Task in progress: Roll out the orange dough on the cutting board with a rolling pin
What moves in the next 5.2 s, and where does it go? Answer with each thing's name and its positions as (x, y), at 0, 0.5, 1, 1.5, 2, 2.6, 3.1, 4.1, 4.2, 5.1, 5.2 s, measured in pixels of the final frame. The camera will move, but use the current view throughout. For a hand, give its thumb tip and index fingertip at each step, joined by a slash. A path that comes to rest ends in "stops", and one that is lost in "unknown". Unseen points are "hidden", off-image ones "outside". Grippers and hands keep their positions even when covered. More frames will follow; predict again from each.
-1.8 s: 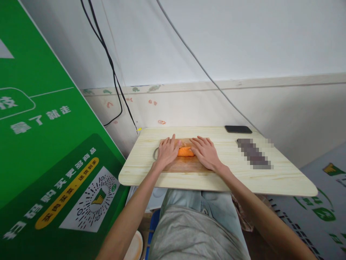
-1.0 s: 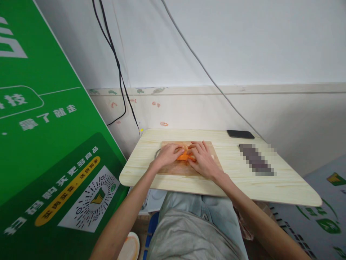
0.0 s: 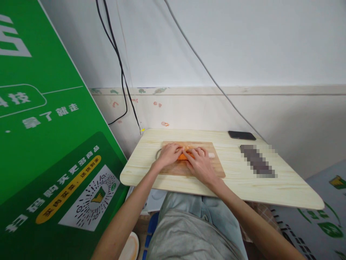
wooden rolling pin: (189, 154) (190, 154) (190, 155) (188, 157) (190, 159) (190, 164) (189, 167) (189, 155) (187, 156) (190, 141) (188, 142)
left hand: (183, 148)/(183, 150) (184, 149)/(184, 151) (184, 148)/(183, 150) (180, 145)/(182, 145) (183, 156)/(181, 146) (183, 164)/(177, 149) (183, 170)/(178, 152) (182, 153)/(179, 145) (182, 150)/(180, 145) (180, 144)/(174, 142) (182, 145)/(176, 143)
right hand: (188, 158)/(182, 151) (187, 160)/(182, 157) (188, 169)/(181, 161) (199, 153)/(194, 147) (192, 146)/(190, 143) (200, 144)/(201, 137) (199, 149)/(204, 139) (195, 148)/(193, 148) (196, 154)/(195, 155) (200, 149)/(197, 144) (198, 149)/(195, 144)

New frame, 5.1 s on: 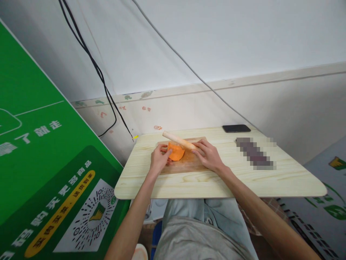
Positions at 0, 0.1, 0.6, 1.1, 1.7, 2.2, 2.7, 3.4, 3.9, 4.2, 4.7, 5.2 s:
wooden rolling pin: (182, 142) (181, 144) (181, 146) (182, 148) (180, 148) (180, 150) (179, 153) (179, 156) (179, 161) (178, 164) (178, 158) (180, 152)
orange dough: (176, 152) (178, 153) (183, 157) (181, 157) (181, 157) (181, 157) (181, 157) (179, 157) (177, 158) (177, 159) (177, 158) (180, 156)
left hand: (173, 147)/(167, 146) (175, 147)/(169, 146) (173, 155)/(166, 147) (167, 145)/(169, 142) (172, 153)/(167, 150) (169, 155)/(162, 151) (163, 145)/(164, 145) (170, 147)/(171, 142) (166, 156)/(167, 145) (166, 160)/(166, 149) (167, 152)/(167, 143) (170, 140)/(168, 135)
right hand: (193, 149)/(190, 144) (191, 150)/(188, 145) (190, 151)/(188, 146) (188, 153)/(187, 149) (189, 152)/(187, 148) (188, 154)/(188, 150) (188, 153)/(185, 151) (189, 147)/(189, 141) (189, 156)/(189, 143) (189, 159)/(188, 145) (189, 151)/(188, 141) (188, 141)/(188, 134)

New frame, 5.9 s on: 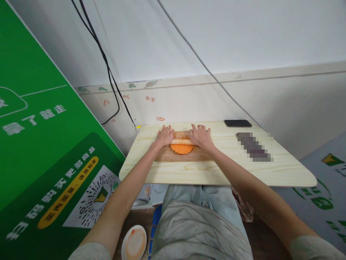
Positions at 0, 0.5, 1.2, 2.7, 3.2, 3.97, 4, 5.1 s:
wooden rolling pin: (182, 142) (182, 147) (182, 149) (195, 140) stops
orange dough: (182, 147) (182, 147) (182, 147) (183, 156) (184, 152) (181, 154) stops
left hand: (173, 130)/(171, 127) (172, 139)/(170, 132) (172, 142)/(173, 139) (175, 151)/(173, 149) (178, 143)/(175, 139) (178, 146)/(176, 142) (178, 146)/(176, 142) (179, 146)/(179, 143)
right hand: (192, 130)/(193, 126) (192, 140)/(193, 129) (191, 142)/(192, 143) (199, 142)/(197, 139) (180, 143)/(175, 137) (180, 144)/(176, 141) (179, 144)/(176, 142) (181, 145)/(177, 145)

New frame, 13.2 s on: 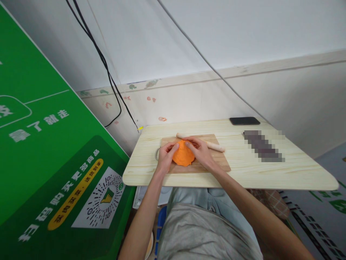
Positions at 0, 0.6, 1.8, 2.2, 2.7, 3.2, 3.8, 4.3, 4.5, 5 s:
left hand: (180, 144)/(180, 146) (182, 145)/(181, 148) (182, 145)/(180, 148) (177, 142)/(175, 143) (177, 142)/(175, 144) (181, 145)/(180, 147) (180, 144)/(179, 145) (182, 145)/(179, 147) (183, 146)/(180, 147) (175, 141)/(173, 139)

